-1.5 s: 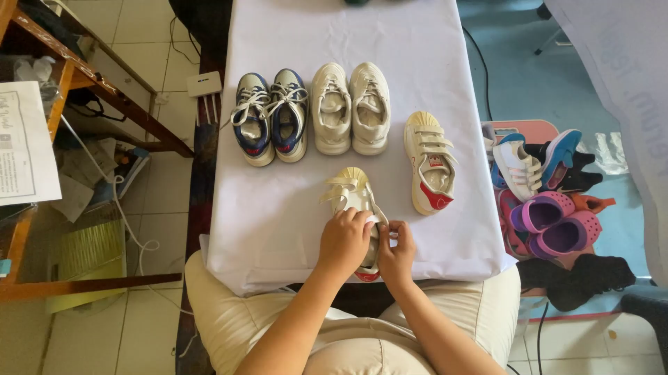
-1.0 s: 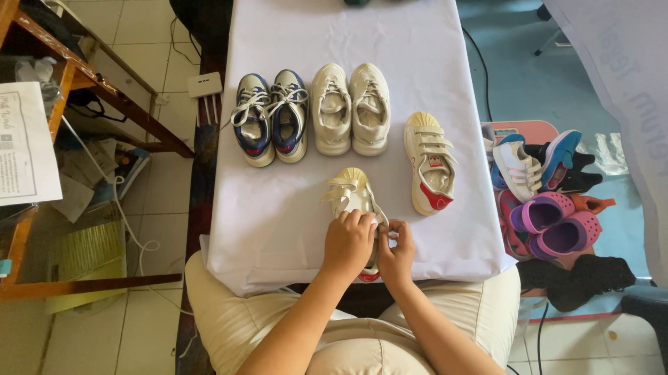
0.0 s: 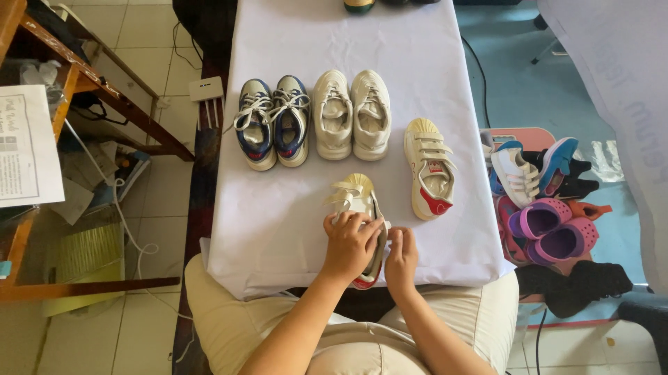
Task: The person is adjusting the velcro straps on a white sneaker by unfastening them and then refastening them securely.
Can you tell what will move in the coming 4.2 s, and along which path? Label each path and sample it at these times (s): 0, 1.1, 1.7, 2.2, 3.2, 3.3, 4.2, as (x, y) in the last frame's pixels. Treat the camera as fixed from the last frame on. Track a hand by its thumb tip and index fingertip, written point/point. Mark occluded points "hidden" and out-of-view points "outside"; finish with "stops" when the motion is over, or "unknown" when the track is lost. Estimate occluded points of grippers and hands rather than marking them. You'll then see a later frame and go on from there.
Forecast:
left hand: (377, 231)/(382, 221) (381, 240)/(346, 198) (371, 227)/(341, 197) (369, 232)/(336, 198) (369, 224)/(368, 212) (370, 216)/(367, 205) (353, 216)/(348, 214)
right hand: (402, 231)/(391, 233) (430, 218)/(424, 221) (428, 213)/(418, 215) (395, 222)/(395, 225) (385, 225)/(387, 228) (383, 228)/(385, 229) (380, 238)/(373, 231)

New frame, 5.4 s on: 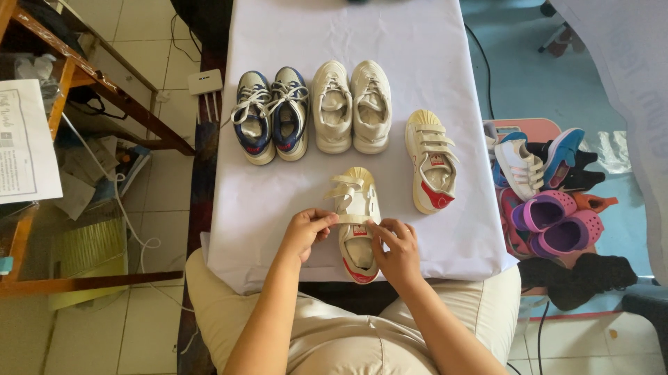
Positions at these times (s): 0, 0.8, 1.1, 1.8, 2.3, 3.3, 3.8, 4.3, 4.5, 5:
left hand: (337, 216)/(334, 214) (335, 211)/(333, 210) (355, 230)/(354, 216) (357, 228)/(354, 224) (357, 228)/(354, 223) (348, 214)/(344, 215) (356, 192)/(348, 195) (324, 197)/(318, 196) (333, 199)/(331, 198) (363, 196)/(362, 192)
right hand: (377, 235)/(369, 223) (377, 235)/(369, 222) (379, 233)/(377, 216) (374, 229)/(372, 219) (372, 225)/(367, 224) (375, 226)/(366, 219) (374, 225)/(366, 218) (373, 225)/(366, 217) (374, 224)/(375, 207) (380, 212)/(379, 207)

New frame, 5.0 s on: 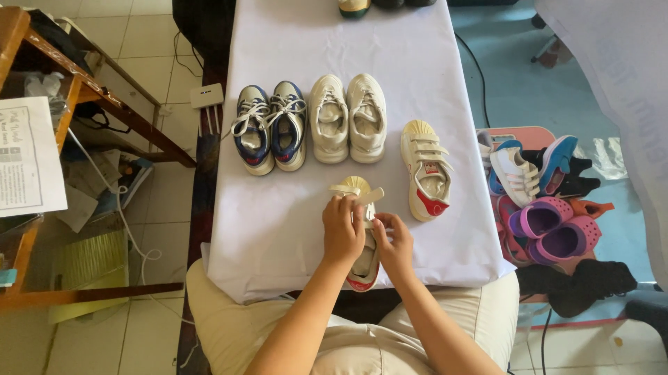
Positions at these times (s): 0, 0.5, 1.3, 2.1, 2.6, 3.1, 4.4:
left hand: (359, 205)/(358, 202) (349, 206)/(351, 194) (361, 220)/(361, 214) (364, 216)/(369, 209) (365, 217)/(370, 214) (370, 214)/(373, 211) (350, 209)/(352, 201)
right hand: (377, 220)/(375, 216) (367, 217)/(375, 215) (377, 214)/(376, 215) (379, 214)/(378, 215) (379, 215)/(378, 214) (381, 210)/(376, 212) (409, 208)/(408, 210)

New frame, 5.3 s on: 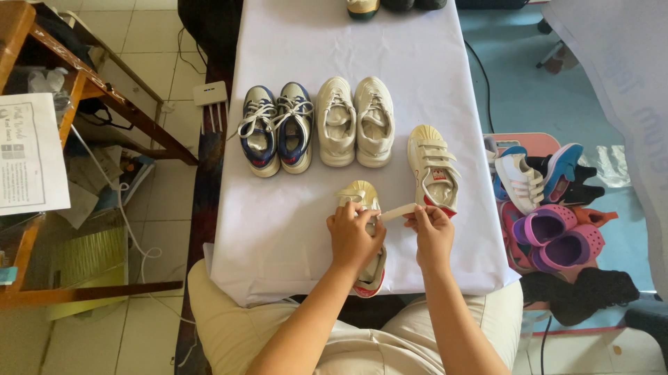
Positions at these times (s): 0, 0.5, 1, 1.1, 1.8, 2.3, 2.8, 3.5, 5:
left hand: (379, 224)/(378, 215) (389, 225)/(383, 210) (371, 210)/(368, 213) (371, 209)/(369, 211) (354, 210)/(350, 214) (346, 212)/(347, 219) (346, 218)/(340, 209) (343, 214)/(340, 203) (351, 212)/(334, 190)
right hand: (418, 208)/(415, 210) (388, 211)/(390, 213) (378, 235)/(377, 227) (377, 235)/(372, 225) (375, 234)/(372, 222) (374, 233)/(367, 222) (374, 233)/(367, 220) (374, 235)/(365, 224) (376, 234)/(373, 226)

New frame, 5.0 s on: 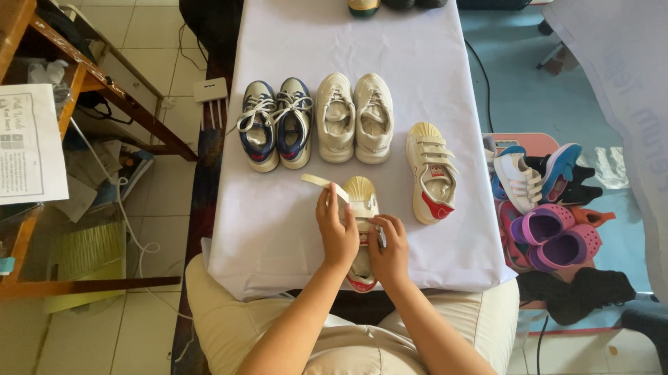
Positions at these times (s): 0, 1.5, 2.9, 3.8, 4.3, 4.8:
left hand: (348, 207)/(332, 184) (366, 208)/(360, 211) (342, 206)/(349, 185) (347, 202)/(347, 186) stops
right hand: (373, 229)/(370, 221) (380, 212)/(380, 207) (363, 217)/(359, 210) (363, 213)/(360, 208) (366, 216)/(370, 206) (368, 215)/(372, 204)

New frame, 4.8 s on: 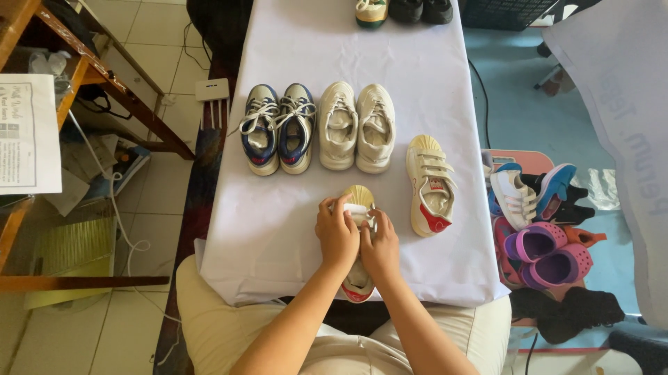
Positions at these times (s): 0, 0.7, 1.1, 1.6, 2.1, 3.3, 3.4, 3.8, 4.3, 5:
left hand: (346, 213)/(349, 196) (357, 216)/(354, 214) (359, 213)/(362, 213) (358, 216)/(359, 207) stops
right hand: (364, 224)/(368, 213) (367, 225)/(369, 212) (370, 223)/(375, 210) (368, 224)/(376, 211) (366, 221)/(376, 211) (373, 216)/(376, 217) stops

